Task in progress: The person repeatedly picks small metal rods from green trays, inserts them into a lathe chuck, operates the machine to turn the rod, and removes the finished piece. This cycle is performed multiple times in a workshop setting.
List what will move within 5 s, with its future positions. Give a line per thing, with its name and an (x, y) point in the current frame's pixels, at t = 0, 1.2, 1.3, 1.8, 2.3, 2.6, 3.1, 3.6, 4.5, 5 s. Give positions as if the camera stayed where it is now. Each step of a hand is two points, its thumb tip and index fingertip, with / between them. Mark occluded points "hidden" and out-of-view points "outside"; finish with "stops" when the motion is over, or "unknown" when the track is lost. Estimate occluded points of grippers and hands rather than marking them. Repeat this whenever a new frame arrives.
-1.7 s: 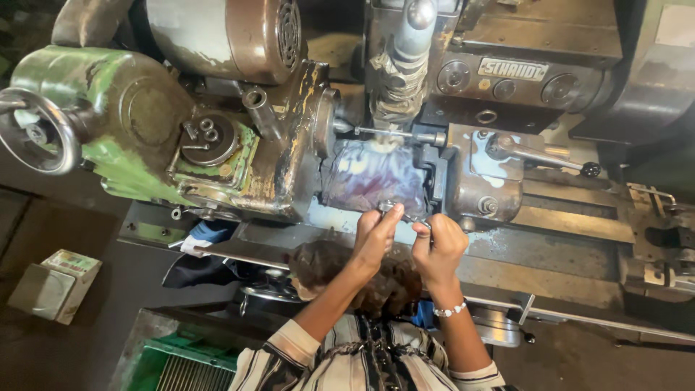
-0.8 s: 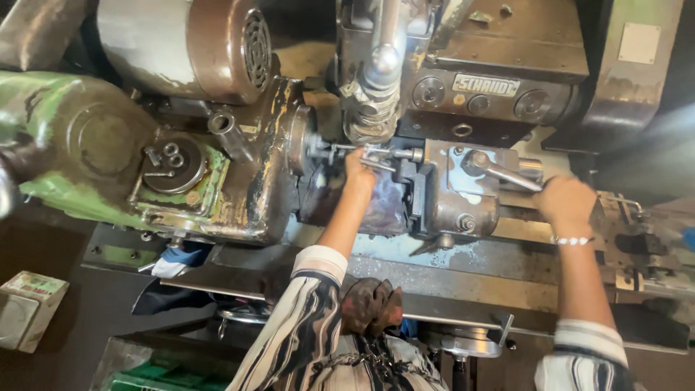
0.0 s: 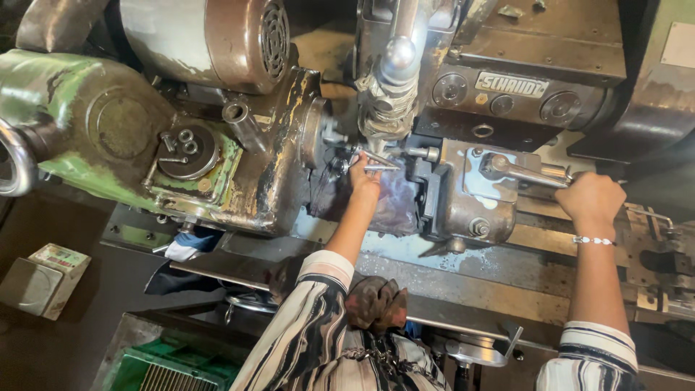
small steel rod: (376, 157) (374, 148) (374, 148) (366, 148) (376, 146) (376, 144) (376, 148) (376, 148) hidden hidden
small steel rod: (377, 167) (373, 156) (374, 156) (371, 159) (373, 155) (378, 155) (355, 183) (209, 335) outside outside
small metal ring clamp (lathe dog): (343, 168) (341, 160) (341, 162) (337, 161) (340, 163) (343, 161) (335, 156) (204, 335) outside outside
left hand: (363, 142)/(358, 143) (357, 137)/(354, 136) (355, 138)/(355, 137) (356, 136)/(355, 135) (355, 135)/(359, 134) (353, 139)/(354, 136) (354, 144)/(357, 146) (240, 314)/(229, 313) (226, 385)/outside (192, 380)/(195, 385)
right hand: (563, 191)/(577, 189) (562, 192)/(578, 189) (563, 192)/(578, 189) (566, 191)/(582, 188) (561, 211)/(576, 213) (563, 198)/(593, 191) (523, 342)/(517, 342) (398, 307)/(399, 307) (250, 356)/(250, 375) (228, 356)/(233, 367)

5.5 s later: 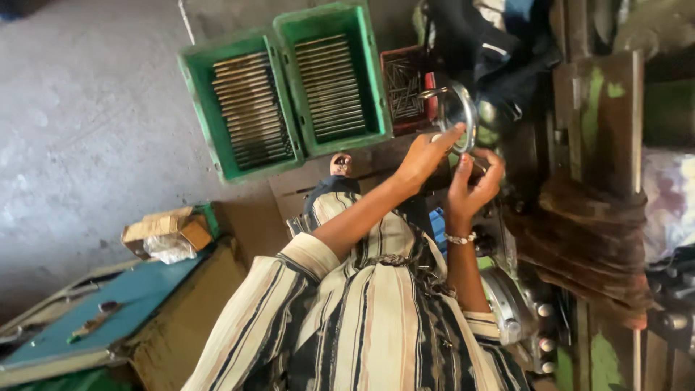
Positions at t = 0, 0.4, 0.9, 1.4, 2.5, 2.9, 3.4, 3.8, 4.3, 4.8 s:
small steel rod: (437, 138) (354, 140) hidden hidden hidden hidden hidden hidden hidden hidden
small steel rod: hidden hidden hidden hidden hidden (269, 156) (330, 170) (404, 188) (440, 208) (446, 204)
small metal ring clamp (lathe dog): (462, 150) (487, 194) hidden hidden (446, 246) (450, 247) (449, 176) (431, 180) (451, 208) (455, 208)
small metal tightening key: (478, 164) (503, 210) hidden hidden hidden hidden hidden (437, 195) (452, 217) (452, 208)
left hand: (461, 125)/(458, 149) (383, 131)/(381, 112) unknown
right hand: (468, 155)/(474, 157) (499, 199)/(503, 201) (485, 304)/(487, 304) (481, 272)/(484, 271) (460, 248)/(464, 246) (460, 247)/(465, 247) (444, 180)/(446, 180) (437, 197)/(446, 195) (463, 227)/(447, 228) (469, 207)/(454, 221)

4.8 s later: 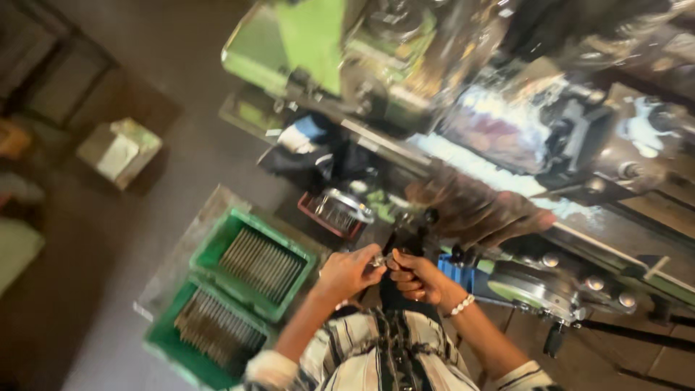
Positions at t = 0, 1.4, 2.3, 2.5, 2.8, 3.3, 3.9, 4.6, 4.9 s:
steel lever with black ball knob: hidden outside outside (683, 154) (689, 148) (680, 149) (673, 151) stops
small steel rod: hidden (537, 73) (537, 73) (537, 73) (524, 88) (529, 100) (518, 103) (520, 92) (520, 95)
small steel rod: (369, 264) (538, 161) (559, 98) (556, 88) (543, 105) (547, 84) (541, 84) (542, 75) (543, 73)
small metal ring clamp (lathe dog): hidden hidden (498, 68) (498, 68) (497, 85) (479, 99) (471, 100) (473, 91) (472, 92)
small metal ring clamp (lathe dog): (377, 261) (505, 161) (522, 87) (511, 80) (508, 80) (504, 79) (499, 81) (498, 72) (496, 73)
small metal tightening key: (391, 260) (552, 182) hidden hidden hidden hidden hidden hidden hidden
left hand: (382, 266)/(373, 251) (507, 180)/(506, 187) (534, 76)/(532, 73) (532, 64)/(528, 63) (520, 76)/(519, 80) (510, 74)/(503, 73) (504, 78)/(495, 76) (501, 67)/(494, 67) (498, 65)/(498, 67)
right hand: (400, 248)/(402, 266) (546, 179)/(563, 192) outside outside outside outside outside outside outside

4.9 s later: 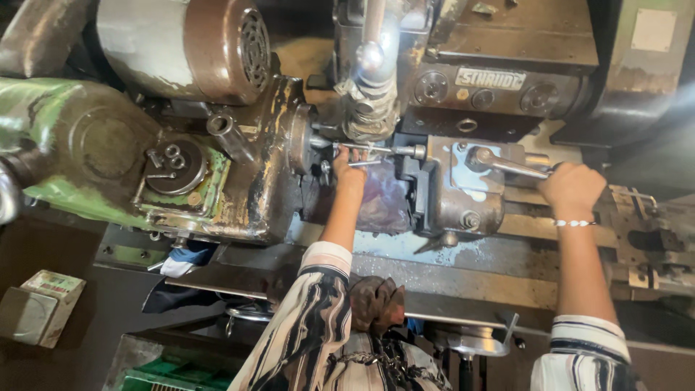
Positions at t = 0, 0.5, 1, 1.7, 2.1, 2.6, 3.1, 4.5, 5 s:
small steel rod: (362, 164) (361, 164) (329, 200) (232, 361) outside outside outside hidden hidden
small metal ring clamp (lathe dog): (326, 168) (325, 168) (321, 169) (240, 352) (239, 372) (259, 360) (276, 349) outside outside
small metal tightening key: hidden hidden hidden hidden (286, 341) (296, 340) (305, 339) (378, 386) (366, 379)
left hand: (338, 137)/(340, 137) (337, 137)/(342, 136) (335, 178)/(335, 177) (251, 333)/(256, 345) (250, 358)/(243, 365) (255, 349)/(254, 366) outside outside/(190, 389) outside
right hand: (545, 183)/(559, 184) (545, 189)/(560, 185) (563, 317)/(563, 324) (319, 336)/(318, 335) (282, 332)/(284, 340) (256, 349)/(259, 370) (298, 340)/(303, 336) (376, 387)/(378, 382) (372, 381)/(376, 376)

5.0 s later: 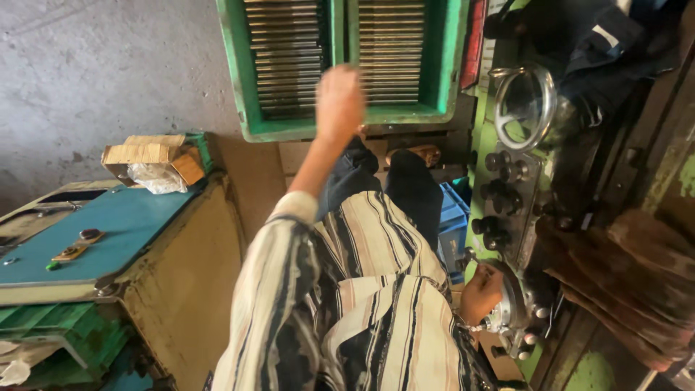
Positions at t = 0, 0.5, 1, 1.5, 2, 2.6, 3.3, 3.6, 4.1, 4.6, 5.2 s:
small steel rod: hidden hidden (309, 64) (493, 190) (489, 204) (475, 240) (611, 293) (621, 304) outside (659, 300) outside
small metal ring clamp (lathe dog): (470, 254) (470, 230) (492, 215) (525, 192) (511, 208) (471, 280) (628, 293) (635, 307) outside outside outside
small metal tightening key: (480, 257) (481, 244) (501, 235) (530, 221) (508, 231) (557, 271) (630, 330) (626, 331) outside outside hidden
left hand: (356, 88)/(358, 70) (314, 105)/(327, 104) (320, 70)/(327, 68) (517, 192)/(512, 197) (515, 200)/(504, 210) (471, 297)/(497, 287) (638, 288)/(614, 296) (644, 303)/(618, 305) (694, 366)/(683, 356) outside/(693, 314) outside
right hand: (480, 264)/(483, 265) (481, 242)/(483, 242) (464, 222)/(466, 222) (529, 218)/(533, 218) (505, 228)/(515, 231) (457, 254)/(457, 275) (614, 333)/(641, 346) (608, 337)/(633, 350) outside outside outside

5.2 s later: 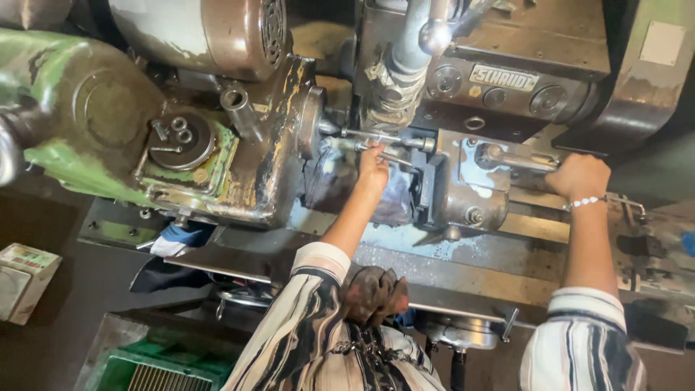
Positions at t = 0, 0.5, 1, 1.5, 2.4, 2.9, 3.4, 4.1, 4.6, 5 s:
steel lever with black ball knob: (529, 162) (526, 171) (525, 169) (527, 168) (523, 168) (524, 168) (520, 181) (527, 170) (527, 170) hidden
small steel rod: (371, 136) (369, 148) (363, 163) (374, 172) (367, 155) (369, 149) (371, 146) (324, 176) (213, 344) outside
small steel rod: (389, 157) (378, 168) (371, 157) (371, 159) (366, 144) (362, 139) (369, 138) stops
small metal ring clamp (lathe dog): (362, 146) (350, 148) (359, 146) (353, 148) (345, 136) (344, 134) (344, 136) (343, 136) (343, 136) hidden
small metal ring clamp (lathe dog): (344, 131) (346, 146) (347, 163) (338, 174) (331, 158) (333, 156) (335, 157) (324, 159) (226, 331) (218, 367)
left hand: (385, 137)/(372, 128) (372, 135)/(372, 137) (363, 147)/(358, 144) (358, 147)/(355, 143) (350, 130)/(347, 128) (347, 128)/(348, 131) (346, 126)/(351, 127) (347, 172)/(323, 162) (243, 313)/(237, 318) (235, 342)/(234, 364)
right hand: (551, 175)/(566, 172) (548, 185)/(560, 184) (548, 182)/(562, 182) (548, 181)/(561, 182) (546, 180)/(559, 180) (547, 181)/(562, 180) (543, 198)/(557, 203) (501, 317)/(511, 319) (361, 321)/(357, 316) (263, 326)/(258, 337)

